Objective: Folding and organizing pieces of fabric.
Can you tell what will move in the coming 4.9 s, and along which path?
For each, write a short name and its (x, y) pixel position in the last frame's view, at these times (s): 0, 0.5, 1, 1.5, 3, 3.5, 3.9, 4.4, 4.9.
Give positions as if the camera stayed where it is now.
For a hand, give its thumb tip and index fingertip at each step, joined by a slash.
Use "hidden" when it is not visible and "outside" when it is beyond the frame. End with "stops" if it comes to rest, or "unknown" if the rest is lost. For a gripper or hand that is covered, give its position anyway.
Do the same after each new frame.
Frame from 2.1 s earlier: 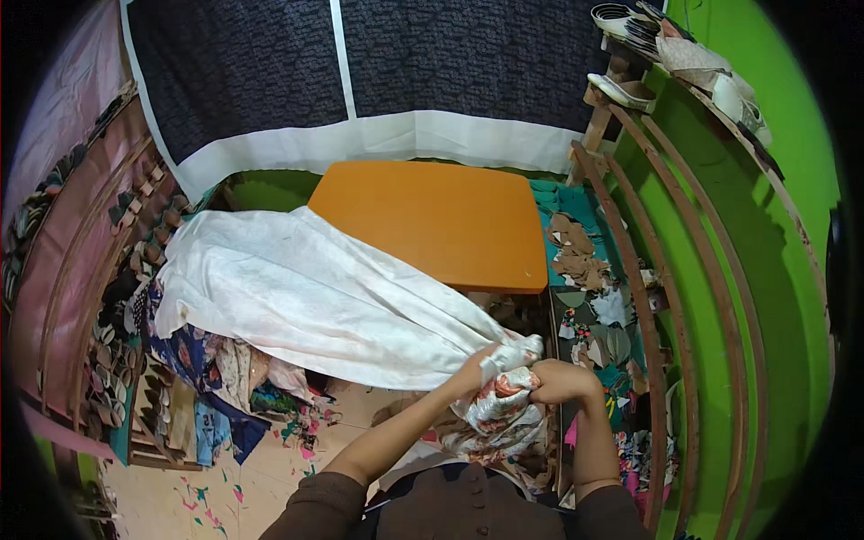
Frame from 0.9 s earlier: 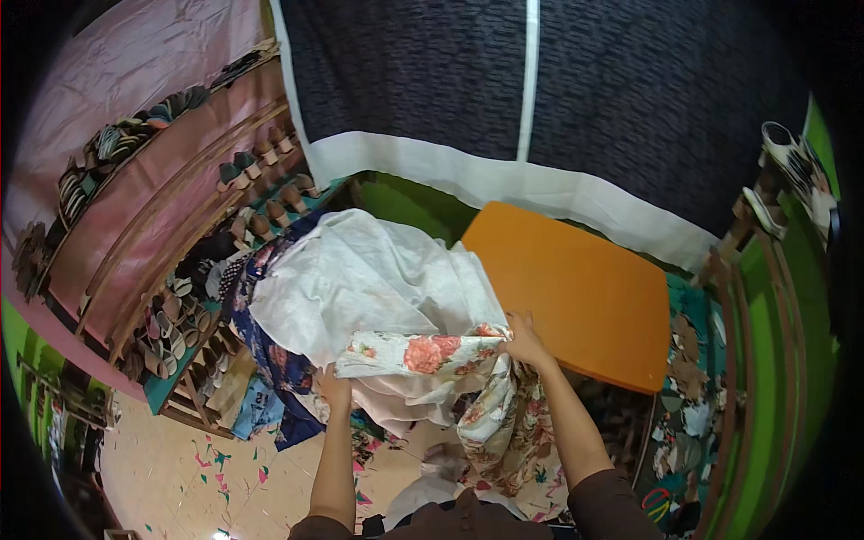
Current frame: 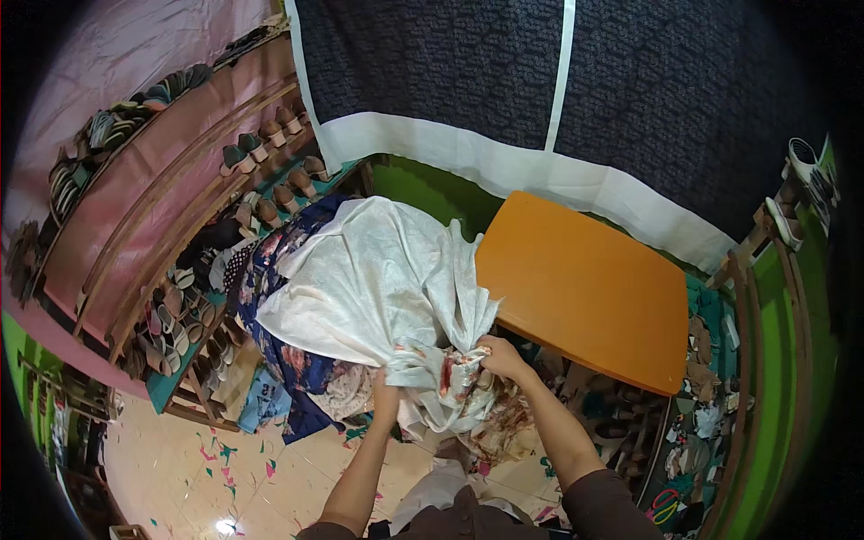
white floral satin fabric: (402, 317) (485, 427) (573, 483) (555, 494) (531, 471) (497, 477) (564, 480) (549, 474) (550, 462)
left hand: (398, 369)/(402, 364) (539, 479)/(540, 473) (567, 431)/(563, 429) (481, 437)/(489, 418) (423, 370)/(428, 359) (503, 413)/(520, 406) (482, 463)/(482, 455) (447, 361)/(454, 342) (442, 356)/(442, 331)
right hand: (484, 358)/(476, 350) (573, 443)/(569, 437) (634, 474)/(635, 458) (648, 457)/(644, 440) (720, 421)/(716, 422) (575, 444)/(578, 429) (687, 434)/(696, 423) (719, 437)/(732, 431) (737, 439)/(748, 429)

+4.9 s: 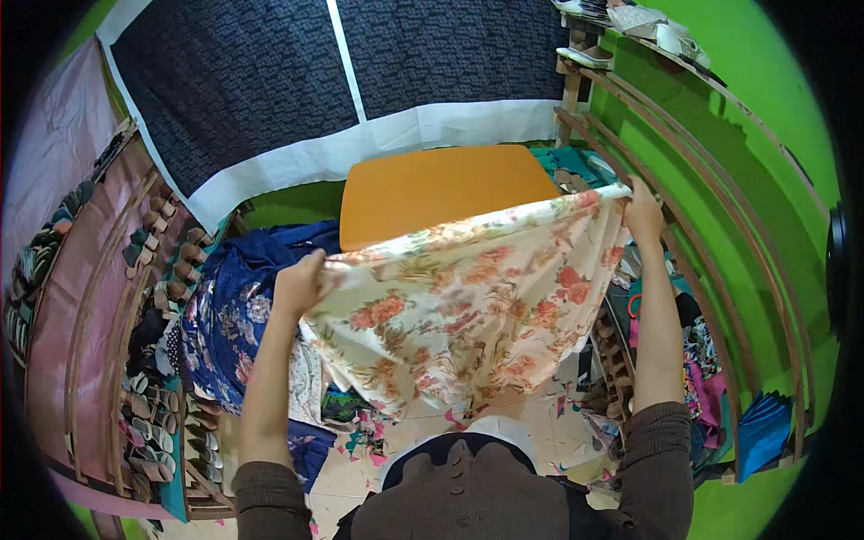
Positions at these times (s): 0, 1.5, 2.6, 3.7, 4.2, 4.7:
white floral satin fabric: (466, 300) (437, 166) (439, 204) (378, 202) (400, 218) (436, 205)
left hand: (333, 276)/(322, 258) (343, 146)/(340, 138) (341, 215)/(334, 215) (285, 178)/(288, 184) (270, 190)/(270, 189) (443, 209)/(442, 196)
right hand: (626, 193)/(629, 181) (534, 117)/(539, 107) (476, 182)/(477, 169) (380, 188)/(381, 179) (396, 194)/(396, 184) (482, 185)/(484, 175)

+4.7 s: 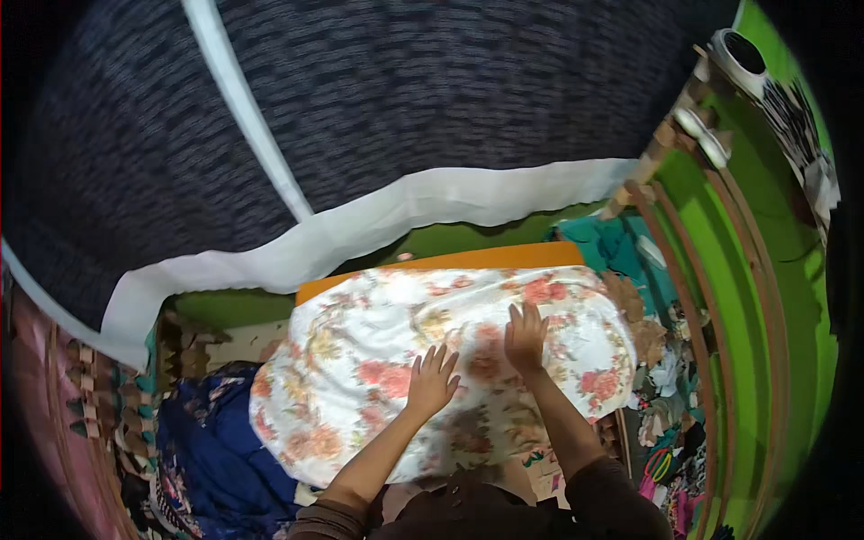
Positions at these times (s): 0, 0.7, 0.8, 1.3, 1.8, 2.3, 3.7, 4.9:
white floral satin fabric: (445, 364) (516, 344) (525, 339) (478, 366) (456, 379) (475, 424) outside outside
left hand: (456, 375)/(454, 352) (510, 318)/(502, 296) (508, 310)/(499, 287) (417, 320)/(401, 298) (388, 319)/(385, 303) (367, 424)/(351, 418) outside outside
right hand: (512, 326)/(517, 306) (642, 254)/(639, 254) (644, 246)/(643, 246) (579, 286)/(582, 265) (555, 314)/(558, 304) (596, 343)/(598, 334) (662, 528)/(668, 523) outside

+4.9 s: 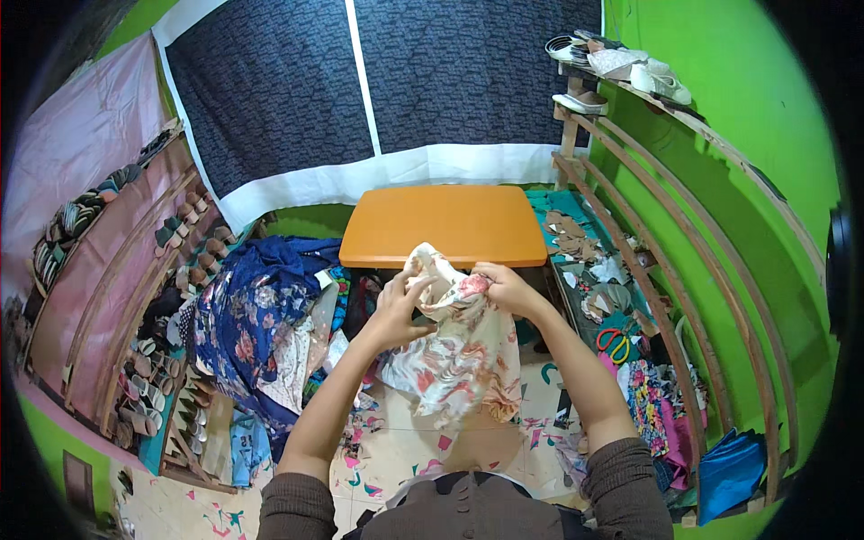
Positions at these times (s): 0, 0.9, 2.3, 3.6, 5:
white floral satin fabric: (456, 344) (504, 306) (364, 321) (337, 334) (346, 328)
left hand: (431, 325)/(433, 284) (426, 223)/(433, 206) (289, 179)/(295, 166) (268, 211)/(272, 200) (294, 223)/(301, 208)
right hand: (491, 289)/(471, 279) (562, 232)/(557, 221) (391, 418)/(393, 406) (373, 444)/(368, 437) (362, 386)/(372, 366)

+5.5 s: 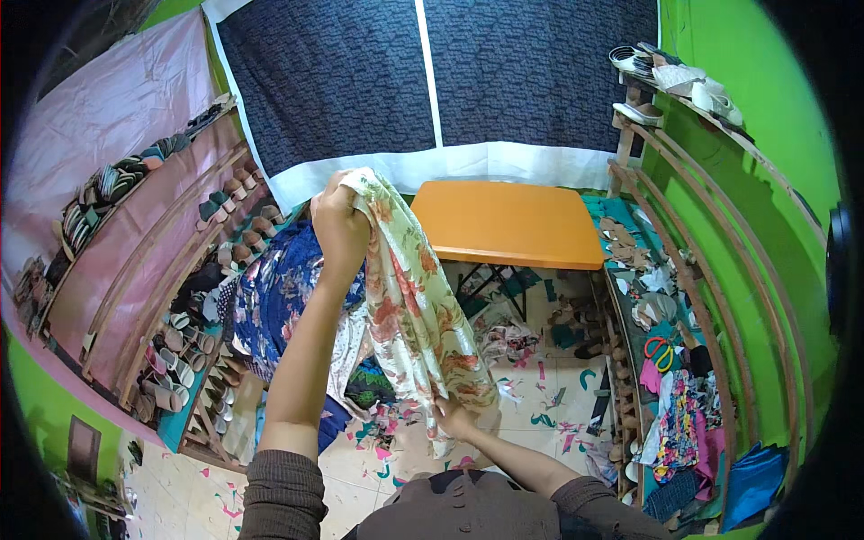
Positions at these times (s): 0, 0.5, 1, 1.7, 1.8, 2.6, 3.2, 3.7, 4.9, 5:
white floral satin fabric: (412, 310) (439, 324) (486, 255) (525, 192) (527, 192) (487, 162) (484, 199) (497, 221) (523, 219) (536, 213)
left hand: (357, 194)/(365, 176) (315, 218)/(318, 206) (362, 152)/(368, 138) (399, 130)/(405, 119) (398, 130)/(403, 120) (393, 116)/(397, 112) (412, 162)/(413, 157) (469, 246)/(464, 234) (494, 250)/(488, 237) (496, 249)/(491, 235)
right hand: (433, 407)/(436, 402) (555, 331)/(556, 332) (601, 266)/(604, 263) (633, 160)/(635, 152) (630, 158)/(632, 152) (557, 118)/(556, 114) (538, 166)/(538, 159) (502, 243)/(503, 232) (606, 214)/(614, 215) (620, 190)/(629, 191)

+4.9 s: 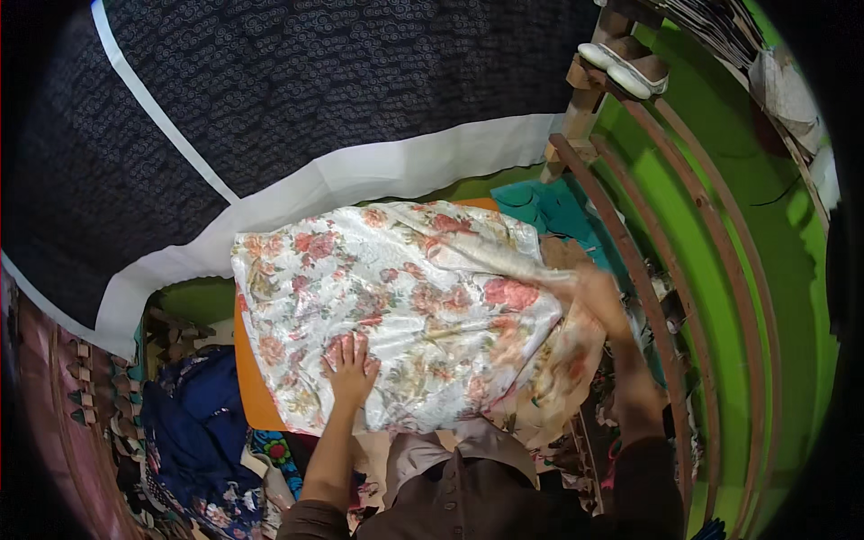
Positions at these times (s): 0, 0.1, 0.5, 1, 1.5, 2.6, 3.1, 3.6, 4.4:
white floral satin fabric: (412, 317) (432, 309) (419, 310) (418, 305) (418, 299) (428, 287) (423, 277) (420, 298) (417, 316)
left hand: (380, 363)/(365, 339) (383, 361)/(368, 335) (405, 363)/(377, 346) (407, 366)/(381, 349) (405, 360)/(378, 348) (471, 303)/(451, 282) (489, 295)/(471, 268) (450, 355)/(437, 334) (373, 432)/(343, 413)
right hand: (564, 291)/(577, 283) (593, 241)/(608, 235) (542, 288)/(550, 267) (536, 275)/(545, 252) (532, 255)/(544, 228) (466, 263)/(473, 255) (514, 178)/(514, 170) (475, 403)/(469, 399) (474, 401)/(483, 393)

